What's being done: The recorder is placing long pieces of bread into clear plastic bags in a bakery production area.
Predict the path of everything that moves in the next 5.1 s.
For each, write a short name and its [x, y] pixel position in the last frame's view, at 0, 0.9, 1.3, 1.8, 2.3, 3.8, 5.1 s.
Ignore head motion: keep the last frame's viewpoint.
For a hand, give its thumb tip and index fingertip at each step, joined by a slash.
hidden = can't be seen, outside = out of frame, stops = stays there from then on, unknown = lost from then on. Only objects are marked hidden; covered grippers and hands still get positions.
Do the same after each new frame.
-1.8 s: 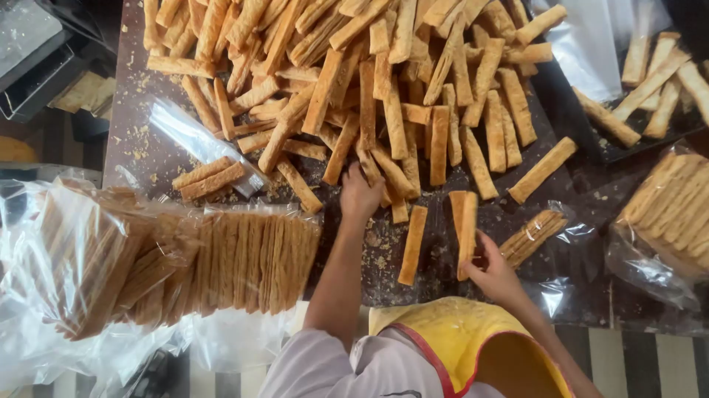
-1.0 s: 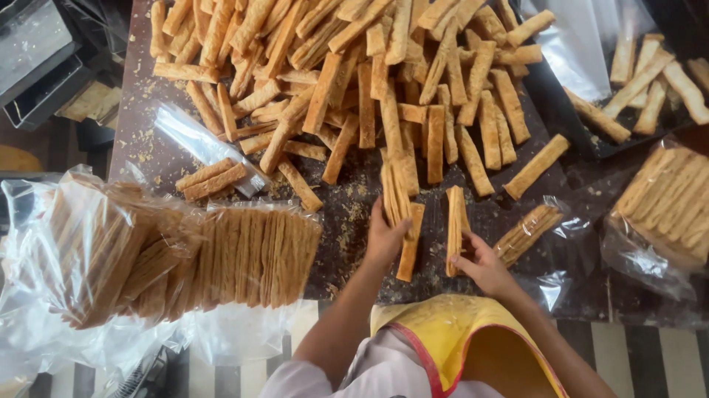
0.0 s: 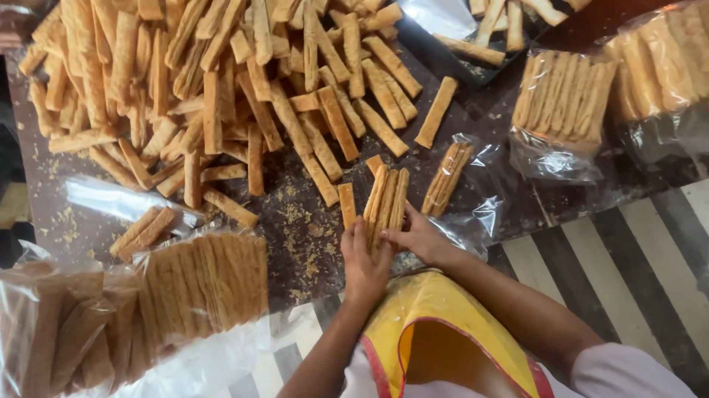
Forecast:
clear plastic bag with bread sticks: [458, 188] [463, 184] [480, 179] [455, 189] [464, 191] [457, 198] [472, 186]
bunch of golden bread sticks: [385, 206] [444, 257] [498, 194] [472, 189] [500, 189] [480, 207] [488, 195]
pair of golden bread sticks: [378, 202] [437, 254] [493, 189] [468, 184] hidden hidden hidden
flat golden bread stick: [349, 216] [349, 216] [349, 216] [349, 216] [349, 216] [371, 225] hidden
flat golden bread stick: hidden [395, 190] [395, 190] [395, 190] [395, 190] [374, 223] hidden
left hand: [383, 242]/[358, 220] [448, 284]/[421, 258] [490, 216]/[482, 197] [475, 213]/[454, 187] [466, 233]/[469, 216] [374, 249]/[358, 235] [434, 220]/[426, 207]
right hand: [385, 232]/[384, 205] [473, 241]/[475, 237] [489, 237]/[490, 234] [453, 263]/[451, 257] [461, 207]/[461, 183] [452, 207]/[454, 182] [452, 219]/[449, 188]

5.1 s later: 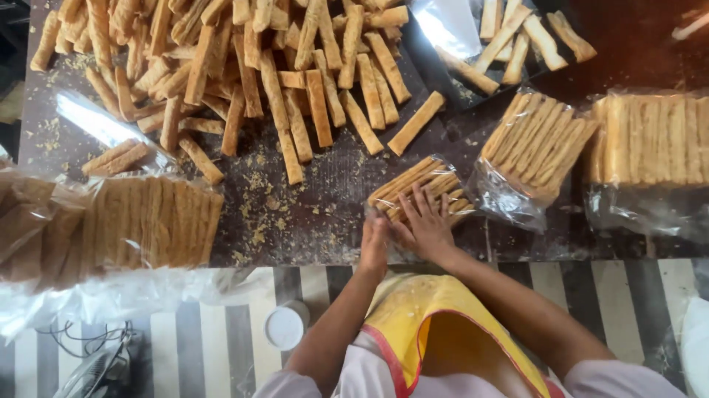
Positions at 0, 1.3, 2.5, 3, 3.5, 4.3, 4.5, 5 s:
clear plastic bag with bread sticks: [421, 196] [545, 125] [530, 131] stops
clear plastic bag: hidden hidden outside [447, 158] [380, 185] [331, 191] [341, 186] [375, 194]
left hand: [379, 219]/[378, 206] [490, 157]/[490, 155] [413, 230]/[411, 223] [424, 196]/[398, 172] [390, 218]/[376, 212] [336, 227]/[337, 215] [358, 208]/[352, 201] [334, 44]/[325, 18]
right hand: [397, 223]/[402, 193] [546, 230]/[539, 221] outside [453, 176]/[451, 175] [390, 197]/[394, 197] [360, 203]/[364, 195] [338, 218]/[338, 212] [403, 222]/[409, 205]

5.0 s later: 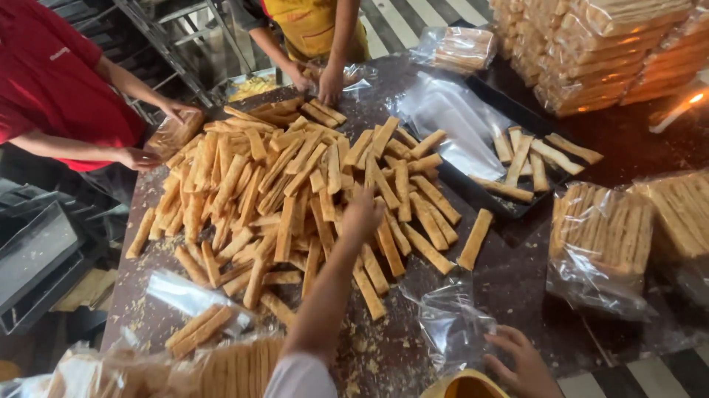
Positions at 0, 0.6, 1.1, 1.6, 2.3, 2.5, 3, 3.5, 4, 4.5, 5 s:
clear plastic bag: [454, 323] [454, 323] [454, 323] [454, 323] [454, 323] [454, 323] [454, 323] [454, 323] [454, 323] [454, 323] [456, 345]
bunch of golden bread sticks: hidden hidden hidden [415, 305] [433, 321] [408, 309] [381, 369] [355, 327] [420, 338] [462, 361] outside
golden bread stick: hidden hidden hidden [332, 221] [324, 231] [299, 290] [371, 371] [346, 330] [413, 343] hidden hidden
left hand: [383, 202]/[372, 185] [383, 174]/[369, 143] [375, 248]/[378, 218] [395, 331]/[388, 312] [319, 243]/[308, 235] [292, 294]/[271, 287] [378, 378]/[380, 359] [357, 344]/[345, 319] [419, 363]/[406, 337] outside/[439, 377] outside
right hand: [486, 356]/[484, 335] [504, 351]/[508, 336] [482, 346]/[482, 331] [424, 325]/[418, 309] [427, 324]/[431, 306] [405, 315]/[412, 288] [359, 254]/[343, 248] [392, 253]/[388, 228] [426, 314]/[421, 301] [456, 358]/[458, 335] [487, 392]/[480, 372]

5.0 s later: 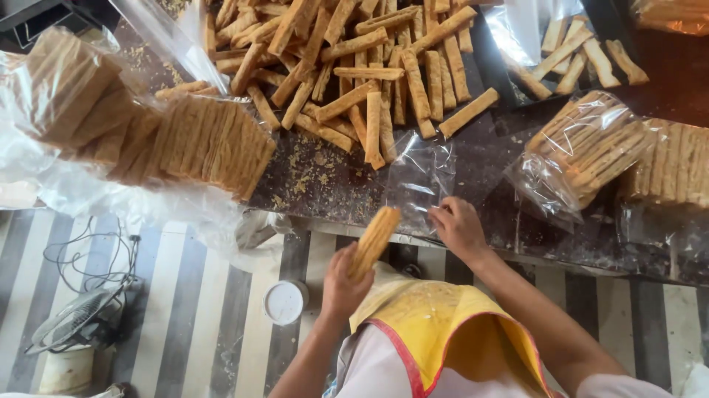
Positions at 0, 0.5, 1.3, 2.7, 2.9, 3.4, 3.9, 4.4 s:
clear plastic bag: [421, 182] [418, 186] [459, 194] [426, 197] [420, 189] stops
bunch of golden bread sticks: [373, 243] [388, 258] [447, 189] [425, 179] stops
bunch of golden bread sticks: hidden hidden hidden [366, 135] [366, 135] [344, 151] [360, 151] [392, 171]
left hand: [368, 269]/[353, 243] [382, 282]/[372, 255] [436, 196]/[434, 182] [386, 251]/[398, 231] [363, 190]/[359, 180] [350, 175]/[341, 157] [349, 170]/[345, 153] [336, 119]/[329, 92]
right hand: [428, 222]/[430, 204] [431, 209]/[433, 205] [450, 243]/[451, 225] [436, 207]/[452, 177] [439, 212]/[456, 184] [397, 175]/[407, 161] [369, 162]/[376, 154] [386, 176]/[389, 169]

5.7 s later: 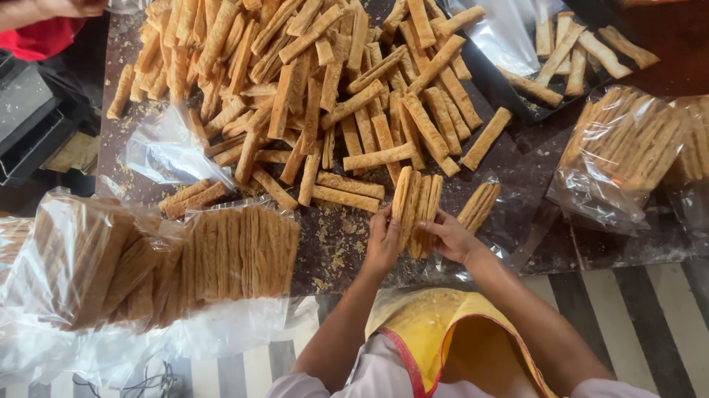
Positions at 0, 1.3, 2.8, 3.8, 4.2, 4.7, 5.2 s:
clear plastic bag: [474, 221] [478, 222] [499, 230] [475, 218] [472, 219] [480, 224] [483, 227]
bunch of golden bread sticks: [474, 212] [474, 212] [474, 212] [466, 199] stops
bunch of golden bread sticks: [415, 210] [409, 262] [509, 260] [486, 224] [486, 231] [493, 236] [491, 238]
left hand: [395, 218]/[391, 207] [422, 296]/[397, 265] [497, 287]/[474, 253] [442, 272]/[438, 267] [447, 236]/[439, 229] [451, 237]/[450, 223] [448, 237]/[455, 227]
right hand: [421, 221]/[415, 208] [483, 257]/[478, 239] [499, 291]/[500, 287] [476, 219]/[475, 199] [470, 225]/[472, 200] stops

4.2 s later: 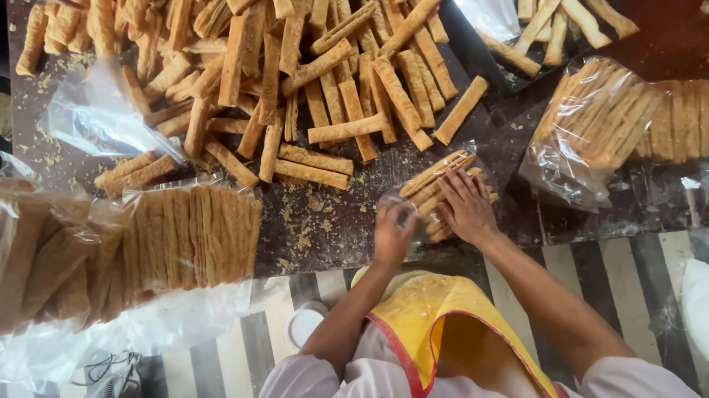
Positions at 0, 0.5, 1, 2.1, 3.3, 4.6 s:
clear plastic bag: [440, 196] [448, 200] [449, 204] [446, 199] [444, 200] [456, 199]
golden bread stick: [270, 151] [270, 151] [270, 151] [269, 127] [367, 251] hidden
left hand: [415, 215]/[406, 207] [419, 215]/[418, 200] [416, 215]/[423, 205] [282, 135]/[265, 125] [345, 268]/[350, 264] [429, 211]/[417, 208]
right hand: [438, 203]/[441, 177] [438, 201]/[437, 181] [437, 198]/[435, 179] [433, 201]/[435, 178] [429, 196]/[429, 175] [425, 210]/[428, 178]

